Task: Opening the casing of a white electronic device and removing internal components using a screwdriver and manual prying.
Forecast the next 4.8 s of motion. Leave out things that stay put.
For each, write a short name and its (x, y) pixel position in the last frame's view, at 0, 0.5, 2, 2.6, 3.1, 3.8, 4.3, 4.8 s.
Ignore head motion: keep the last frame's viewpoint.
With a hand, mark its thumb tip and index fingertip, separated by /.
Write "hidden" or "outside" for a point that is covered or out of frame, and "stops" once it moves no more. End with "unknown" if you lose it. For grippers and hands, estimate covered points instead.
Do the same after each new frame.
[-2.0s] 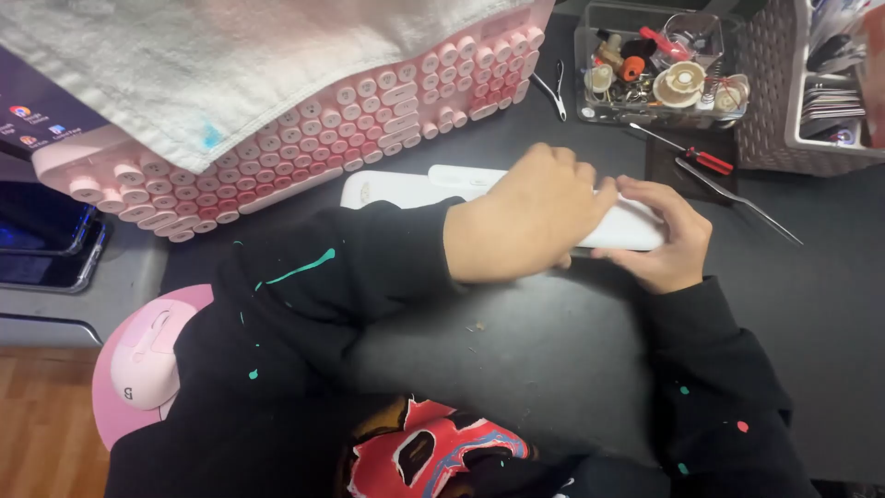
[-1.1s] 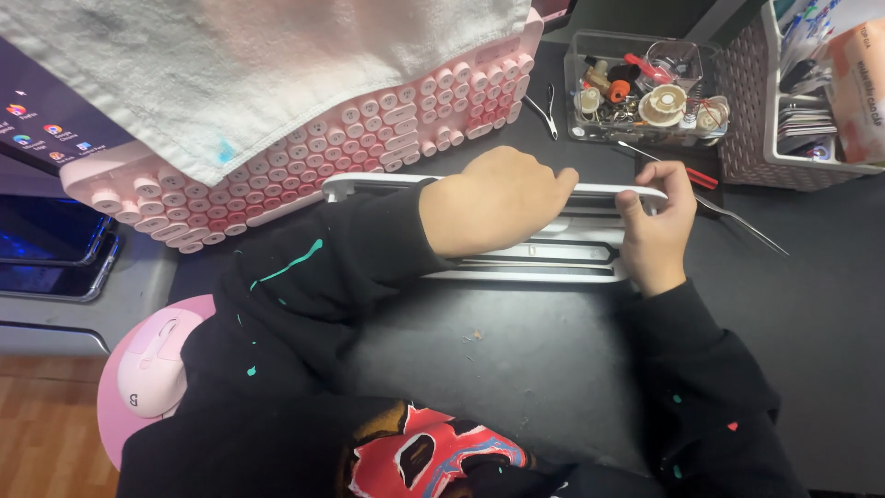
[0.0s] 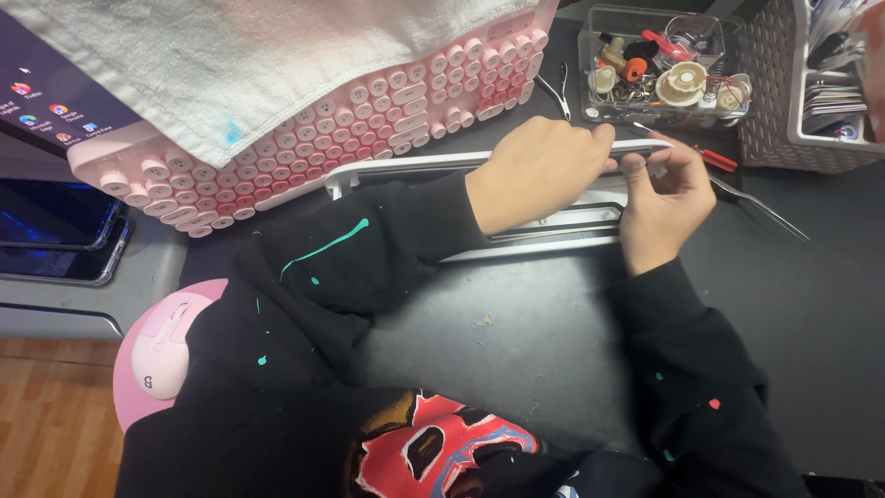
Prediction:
left hand: (598, 155)/(590, 148) (599, 154)/(587, 150) (599, 170)/(592, 158) (616, 178)/(585, 161) (611, 175)/(586, 161) (595, 161)/(587, 153) (592, 165)/(588, 154) (594, 174)/(587, 153)
right hand: (629, 154)/(652, 162) (632, 157)/(653, 160) (647, 166)/(650, 181) (642, 173)/(658, 165) (643, 169)/(648, 165) (624, 155)/(617, 161) (616, 167)/(625, 166) (626, 167)/(634, 158)

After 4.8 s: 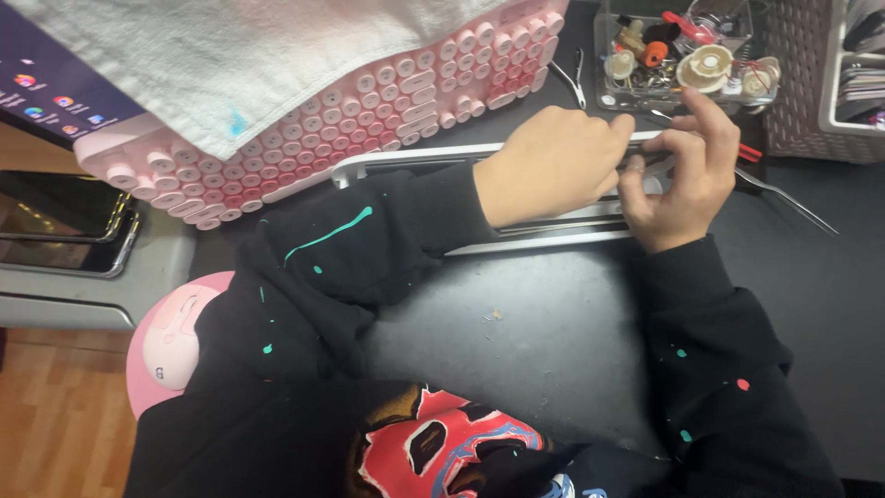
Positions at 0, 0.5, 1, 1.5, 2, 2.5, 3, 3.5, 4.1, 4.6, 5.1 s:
right hand: (645, 159)/(655, 150) (663, 164)/(656, 148) (658, 168)/(658, 151) (647, 167)/(665, 155) (649, 170)/(665, 165) (639, 172)/(659, 170) (643, 160)/(645, 153) (640, 164)/(645, 155) (634, 166)/(643, 157) (639, 162)/(647, 151) (634, 174)/(643, 166)

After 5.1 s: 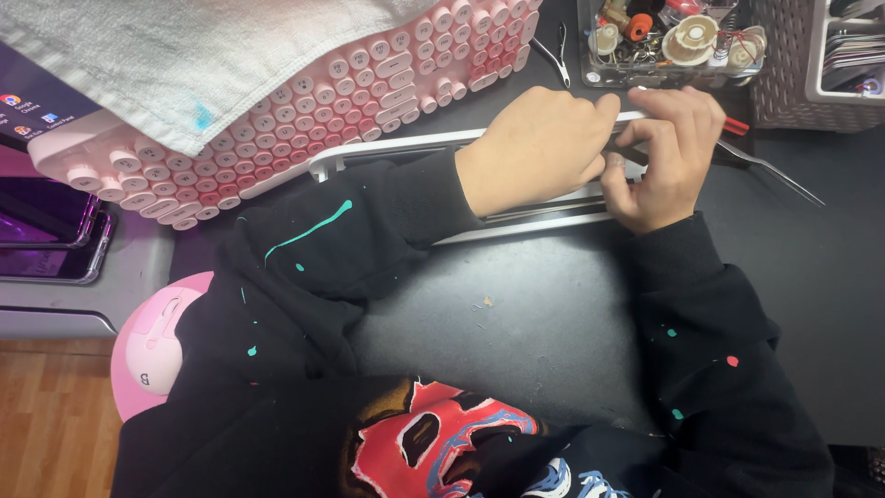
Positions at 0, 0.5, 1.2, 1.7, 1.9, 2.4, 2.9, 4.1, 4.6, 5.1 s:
white vacuum sealer: (494, 181) (494, 185) (504, 193) (528, 192) (522, 192) (527, 192) (530, 189) (531, 189) (540, 190) (541, 191)
black sealing strip: hidden hidden (608, 148) (608, 148) (608, 148) (608, 148) (596, 146) (585, 150) (582, 152) (575, 150)
left hand: (594, 150)/(587, 126) (582, 157)/(557, 140) (559, 152)/(554, 153) (612, 165)/(587, 140) (583, 169)/(561, 138) (591, 166)/(559, 141) (590, 163)/(560, 140) (563, 159)/(520, 142) stops
right hand: (621, 153)/(629, 144) (596, 141)/(622, 137) (588, 159)/(618, 147) (640, 147)/(649, 149) (633, 157)/(653, 152) (639, 157)/(653, 147) (639, 160)/(651, 157) (624, 156)/(644, 159) (614, 161)/(630, 155) (591, 153)/(606, 149)

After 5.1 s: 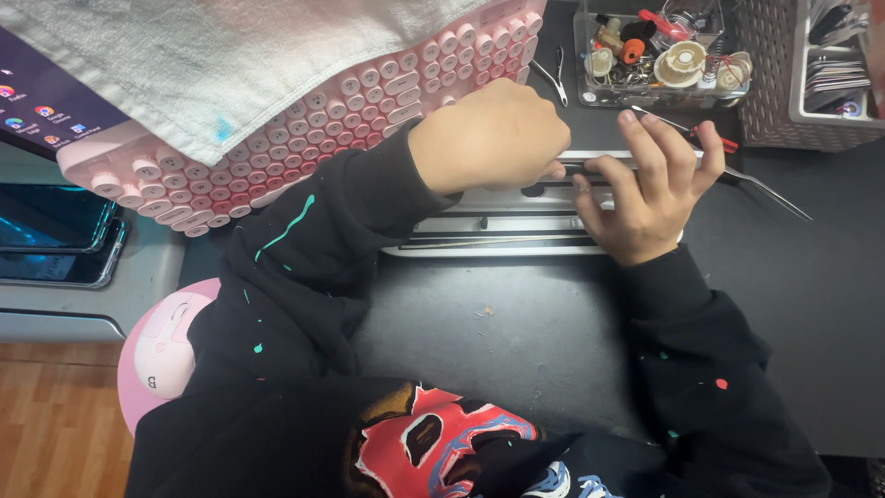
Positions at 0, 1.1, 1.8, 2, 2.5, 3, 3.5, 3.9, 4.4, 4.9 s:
black sealing strip: (573, 165) (577, 166) (571, 168) (572, 169) (570, 166) (562, 169) (556, 167) (551, 166) (546, 168) (541, 167)
left hand: (560, 174)/(523, 157) (561, 174)/(523, 157) (564, 174)/(524, 156) (562, 175)/(525, 155) (561, 176)/(523, 151) (543, 170)/(508, 148) (539, 169)/(509, 153) (541, 169)/(500, 153) (537, 164)/(490, 149) (531, 156)/(488, 146)
right hand: (588, 169)/(602, 165) (607, 174)/(609, 170) (608, 175)/(611, 171) (606, 177)/(608, 175) (597, 176)/(608, 168) (602, 178)/(607, 177) (573, 176)/(588, 168) (552, 178)/(559, 176) (562, 175)/(575, 200) (549, 160)/(571, 185)

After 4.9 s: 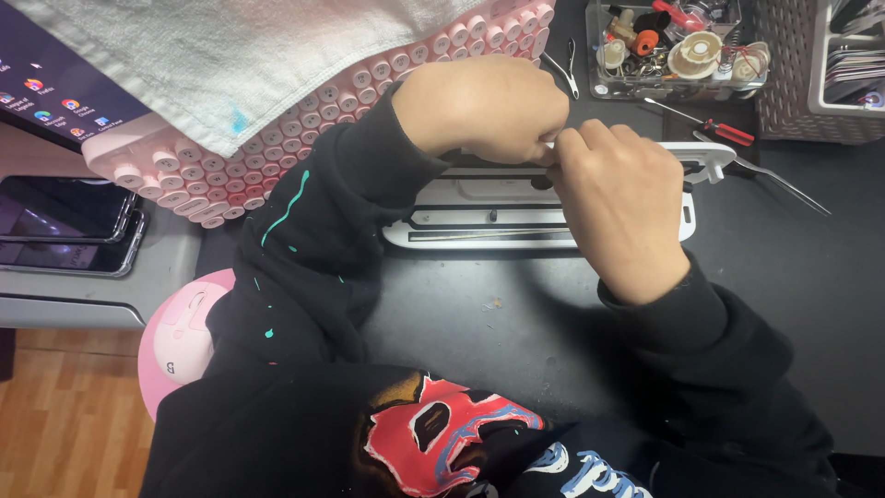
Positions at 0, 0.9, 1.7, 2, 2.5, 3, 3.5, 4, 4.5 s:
black sealing strip: (550, 158) (539, 157) (539, 157) (538, 158) (536, 160) (533, 161) (532, 159) (526, 159) (523, 161)
left hand: (541, 149)/(498, 138) (517, 168)/(493, 141) (515, 170)/(493, 137) (513, 169)/(498, 142) (514, 168)/(495, 137) (513, 171)/(496, 142) (514, 172)/(492, 143) (499, 153)/(504, 145) (496, 155)/(505, 146)
right hand: (559, 153)/(581, 178) (597, 172)/(576, 183) (587, 165)/(573, 190) (570, 164)/(568, 183) (555, 159)/(570, 188) (581, 171)/(567, 201) (565, 160)/(560, 188) (569, 170)/(555, 191) (564, 168)/(552, 198)

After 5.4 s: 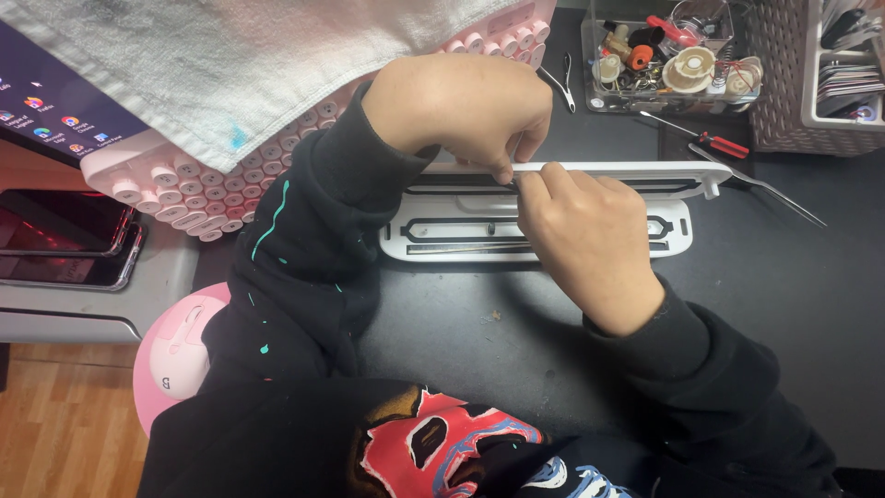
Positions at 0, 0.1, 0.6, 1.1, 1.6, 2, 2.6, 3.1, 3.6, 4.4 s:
black sealing strip: (519, 178) (519, 178) (516, 177) (512, 184) (512, 187) (508, 188) (507, 191) (508, 201) (505, 203) (500, 206)
right hand: (556, 188)/(547, 217) (554, 186)/(547, 216) (521, 168)/(542, 201) (525, 177)/(539, 208) (513, 181)/(524, 186) (517, 181)/(525, 190) (511, 192)/(519, 187) (511, 205)/(515, 191) (513, 208)/(522, 195) (506, 211)/(518, 211)

